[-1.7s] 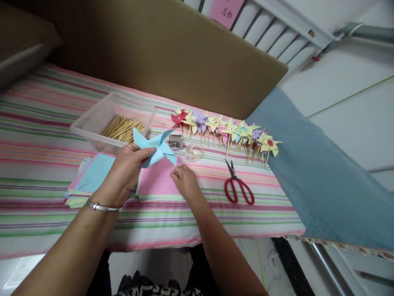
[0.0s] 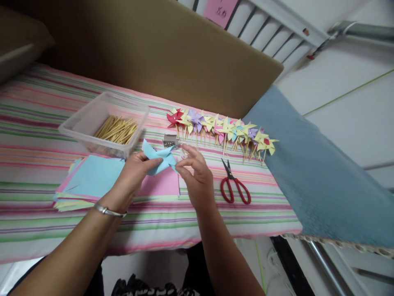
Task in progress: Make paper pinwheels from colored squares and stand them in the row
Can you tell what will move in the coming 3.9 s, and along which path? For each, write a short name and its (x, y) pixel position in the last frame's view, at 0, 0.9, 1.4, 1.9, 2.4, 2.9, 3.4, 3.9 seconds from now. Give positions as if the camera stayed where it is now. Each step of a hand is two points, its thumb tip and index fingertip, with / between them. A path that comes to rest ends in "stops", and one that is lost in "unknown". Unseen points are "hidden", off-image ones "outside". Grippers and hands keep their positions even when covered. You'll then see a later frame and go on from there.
light blue paper pinwheel: (161, 158) (165, 161) (164, 161) (165, 162) (166, 165) stops
left hand: (165, 158)/(162, 158) (171, 164)/(170, 161) (170, 164)/(170, 160) (171, 165)/(171, 163) (173, 167)/(172, 165) (173, 166)/(171, 166) (176, 167)/(174, 164) (176, 167)/(174, 164)
right hand: (179, 166)/(177, 168) (171, 168)/(169, 166) (171, 168)/(169, 167) (172, 168)/(172, 169) (172, 169)/(173, 169) (172, 169)/(173, 169) (174, 168)/(175, 167) (174, 167)/(178, 167)

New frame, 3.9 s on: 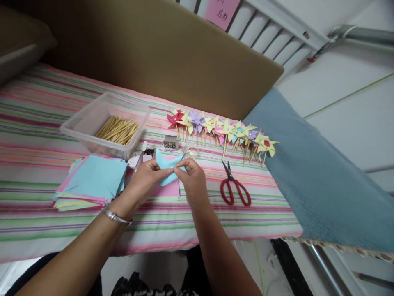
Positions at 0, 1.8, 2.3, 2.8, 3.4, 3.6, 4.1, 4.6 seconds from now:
light blue paper pinwheel: (168, 166) hidden hidden (172, 178) (179, 175) (177, 172) stops
wooden stick: hidden hidden hidden (187, 138) (189, 154) (182, 160) hidden hidden

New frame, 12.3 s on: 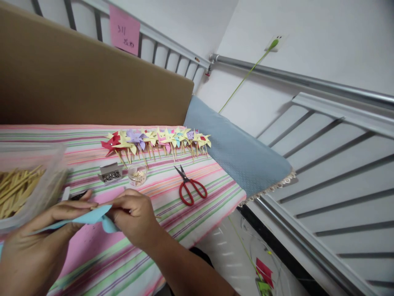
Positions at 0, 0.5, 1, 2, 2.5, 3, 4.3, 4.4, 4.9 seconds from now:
light blue paper pinwheel: (86, 219) (65, 212) (30, 206) (68, 174) (82, 169) (100, 157) (155, 138) (153, 137) (151, 140)
wooden stick: hidden hidden (93, 211) (105, 206) (106, 209) (114, 190) (160, 156) stops
right hand: (105, 210)/(96, 210) (112, 210)/(107, 204) (117, 215)/(116, 220) (116, 211)/(121, 215) (114, 215)/(119, 218) (121, 203)/(124, 208) (159, 161)/(161, 160) (158, 160)/(160, 160) (159, 169)/(160, 167)

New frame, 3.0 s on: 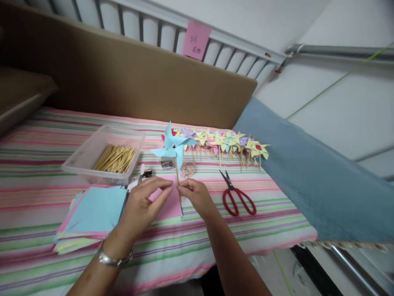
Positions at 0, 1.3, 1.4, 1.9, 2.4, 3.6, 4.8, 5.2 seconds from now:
light blue paper pinwheel: (174, 146) (205, 137) (204, 136) (201, 139) stops
wooden stick: (177, 174) (206, 155) (205, 155) (204, 156) (204, 156) hidden hidden hidden
light blue paper square: (97, 210) (97, 210) (97, 210) (97, 210) (97, 210) (97, 210) (105, 207) (104, 208)
left hand: (170, 191)/(174, 186) (165, 188)/(167, 184) (165, 188)/(166, 184) (169, 190)/(170, 187) (139, 253)/(142, 248) outside/(111, 295) (105, 228)/(109, 209) (105, 232)/(110, 214)
right hand: (178, 187)/(179, 191) (204, 160)/(205, 160) (204, 159)/(205, 159) (204, 168)/(205, 166) (205, 211)/(199, 205) (201, 228)/(198, 213) (204, 230)/(198, 218) (203, 230)/(197, 218)

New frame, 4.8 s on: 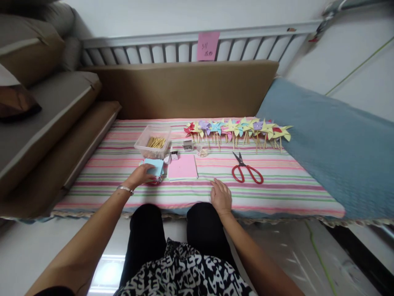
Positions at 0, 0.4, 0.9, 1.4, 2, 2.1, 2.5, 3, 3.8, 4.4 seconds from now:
light blue paper square: (154, 167) (154, 167) (154, 167) (148, 151) (175, 192) (176, 193) (179, 191) (169, 189) (170, 192) (169, 202)
red-handled scissors: (244, 169) (244, 169) (244, 169) (244, 169) (244, 169) (244, 169) (244, 169) (244, 169) (240, 169) (241, 268)
left hand: (155, 176)/(156, 169) (155, 178)/(156, 170) (154, 170)/(154, 169) (143, 153)/(143, 153) (168, 188)/(165, 190) (167, 188)/(166, 189) (174, 199)/(176, 196) (169, 191)/(167, 188) (172, 195)/(168, 188) (168, 206)/(166, 193)
right hand: (214, 187)/(211, 181) (213, 188)/(210, 181) (214, 188)/(211, 181) (213, 188)/(210, 182) (183, 196)/(183, 196) (184, 196)/(183, 196) (187, 197)/(184, 197) (238, 179)/(241, 172) (240, 176)/(243, 169) (225, 265)/(216, 238)

